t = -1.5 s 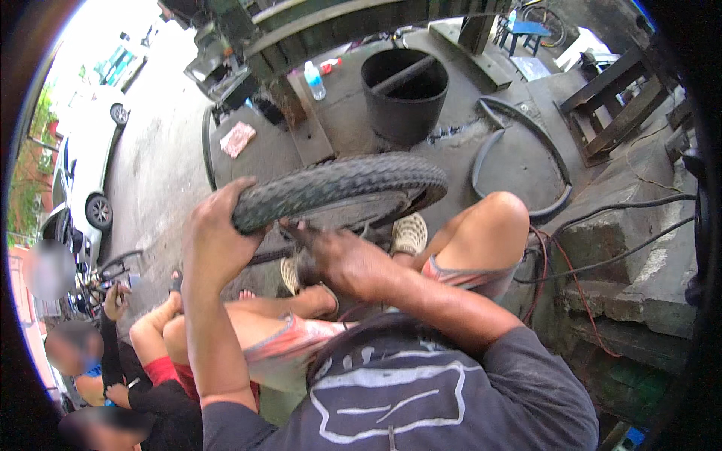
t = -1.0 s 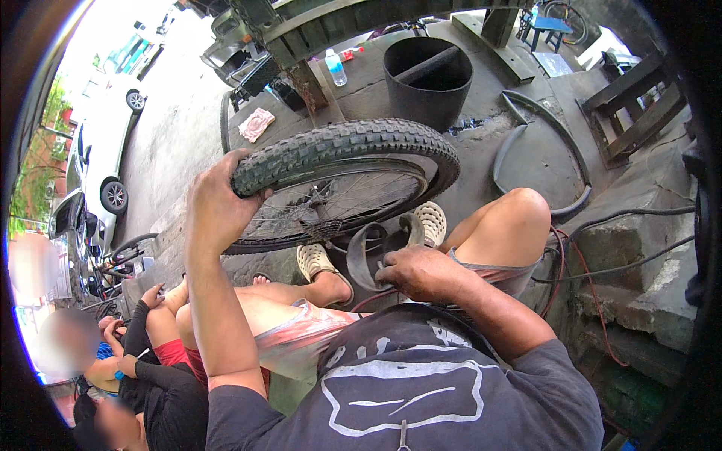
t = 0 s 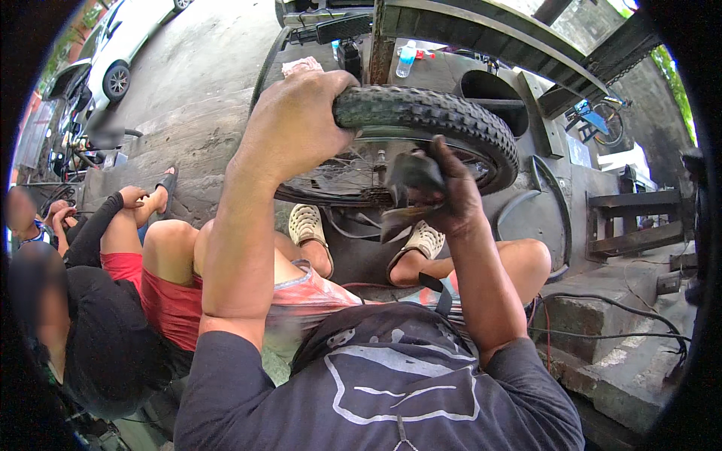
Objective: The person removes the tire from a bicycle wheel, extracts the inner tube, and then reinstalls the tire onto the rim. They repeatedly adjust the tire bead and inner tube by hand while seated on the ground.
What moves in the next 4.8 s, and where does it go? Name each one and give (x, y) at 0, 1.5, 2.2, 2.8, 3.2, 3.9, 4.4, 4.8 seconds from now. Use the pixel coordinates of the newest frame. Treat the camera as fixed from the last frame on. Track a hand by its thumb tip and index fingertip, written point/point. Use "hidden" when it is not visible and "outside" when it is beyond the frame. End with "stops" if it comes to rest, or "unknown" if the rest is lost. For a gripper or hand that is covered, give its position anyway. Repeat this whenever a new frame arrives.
black knobby bicycle tire: (417, 110) (450, 108) (418, 110) (410, 110) (413, 119) (419, 129) (414, 119) (414, 101)
spoked bicycle wheel rim: (378, 175) (412, 174) (381, 177) (368, 183) (370, 186) (384, 189) (384, 185) (374, 168)
flat black inner tube: (411, 186) (456, 194) (427, 217) (373, 257) (339, 328) (422, 197) (410, 178) (404, 160)
left hand: (352, 125)/(347, 95) (343, 133)/(336, 95) (362, 129)/(356, 88) (370, 127)/(363, 94) (375, 130)/(366, 101) (373, 140)/(373, 109) (367, 135)/(361, 98) (361, 128)/(357, 88)
right hand: (443, 139)/(420, 152) (489, 155)/(467, 145) (475, 227)/(475, 221) (437, 334)/(415, 312) (405, 390)/(378, 381) (462, 167)/(457, 171) (439, 167)/(434, 158) (428, 139)/(437, 144)

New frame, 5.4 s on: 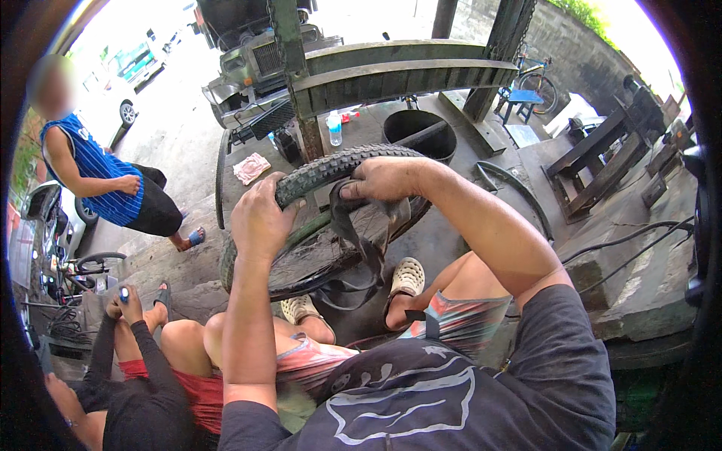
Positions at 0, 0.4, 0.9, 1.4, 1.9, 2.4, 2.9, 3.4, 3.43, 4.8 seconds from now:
black knobby bicycle tire: (327, 169) (334, 171) (324, 173) (342, 174) (352, 173) (340, 166) (372, 102) stops
spoked bicycle wheel rim: (322, 242) (337, 242) (346, 230) (354, 238) (353, 248) (348, 237) (380, 223) (396, 222) (396, 221) (375, 233)
flat black inner tube: (344, 223) (347, 228) (334, 214) (325, 220) (330, 221) (309, 204) (330, 188) (337, 176) (337, 175) (356, 149)
left hand: (299, 205)/(280, 175) (326, 215)/(306, 183) (321, 233)/(310, 215) (295, 256)/(282, 233) (300, 272)/(289, 236) (259, 257)/(246, 248) (263, 256)/(251, 249) (250, 258)/(240, 246) (246, 256)/(235, 245) (285, 187)/(290, 138)
right hand: (344, 196)/(358, 192) (356, 205)/(360, 197) (355, 213)/(358, 200) (376, 212)/(366, 199) (381, 207)/(375, 194) (361, 215)/(367, 189) (396, 190)/(403, 166) (415, 186)/(423, 166) (417, 187)/(423, 165) (413, 172)/(408, 142)

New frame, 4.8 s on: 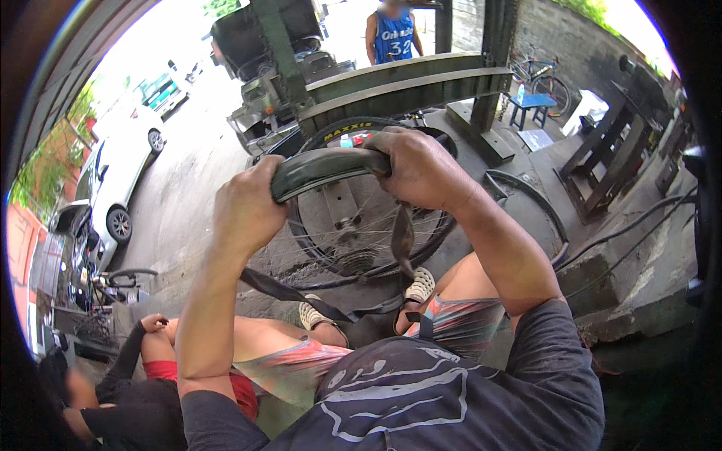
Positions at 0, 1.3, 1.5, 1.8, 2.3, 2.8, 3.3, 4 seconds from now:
black knobby bicycle tire: (359, 125) (359, 125) (359, 125) (359, 125) (359, 125) (359, 125) (359, 125) (334, 125)
spoked bicycle wheel rim: (350, 231) (249, 214) (230, 207) (245, 220) (348, 231) (374, 163) (369, 138) (370, 160)
flat black inner tube: (329, 165) (265, 164) (266, 133) (275, 135) (337, 133) (456, 137) (438, 130) (369, 95)
left hand: (279, 198)/(280, 160) (125, 153)/(128, 121) (103, 145)/(107, 111) (132, 155)/(134, 117) (298, 152)/(302, 106) (306, 69)/(270, 10) (297, 185)/(280, 170) (293, 190)/(285, 172)
right hand: (377, 179)/(372, 154) (405, 269)/(394, 248) (411, 214)/(412, 203) (411, 210)/(419, 180) (354, 191)/(356, 115) (392, 64)/(367, 38) (431, 32)/(439, 12) (427, 100)/(431, 76)

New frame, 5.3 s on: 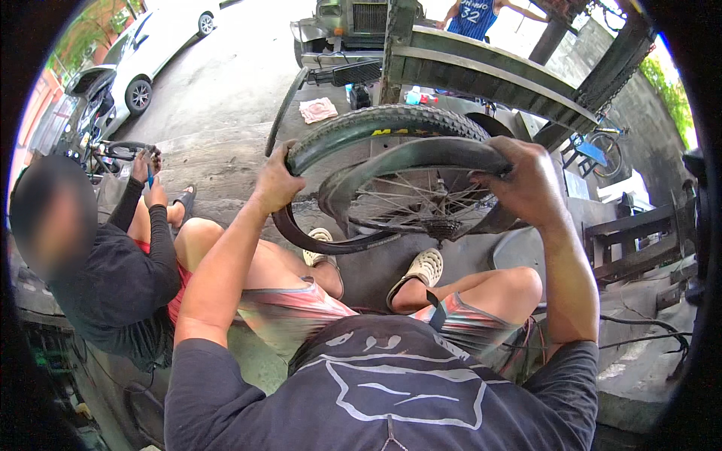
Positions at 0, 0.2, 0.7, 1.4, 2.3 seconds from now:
black knobby bicycle tire: (378, 120) (379, 133) (419, 120) (375, 112) (388, 106)
spoked bicycle wheel rim: (435, 203) (424, 207) (424, 177) (420, 161) (417, 155)
flat black inner tube: (417, 153) (400, 168) (420, 84) (399, 55) (407, 69)
left hand: (303, 177)/(296, 143) (308, 181)/(303, 145) (308, 165)/(297, 139) (303, 174)/(301, 133) (315, 145)/(310, 111)
right hand: (480, 180)/(485, 150) (455, 184)/(456, 157) (509, 116)/(511, 78) (521, 72)/(517, 34) (530, 76)/(537, 36)

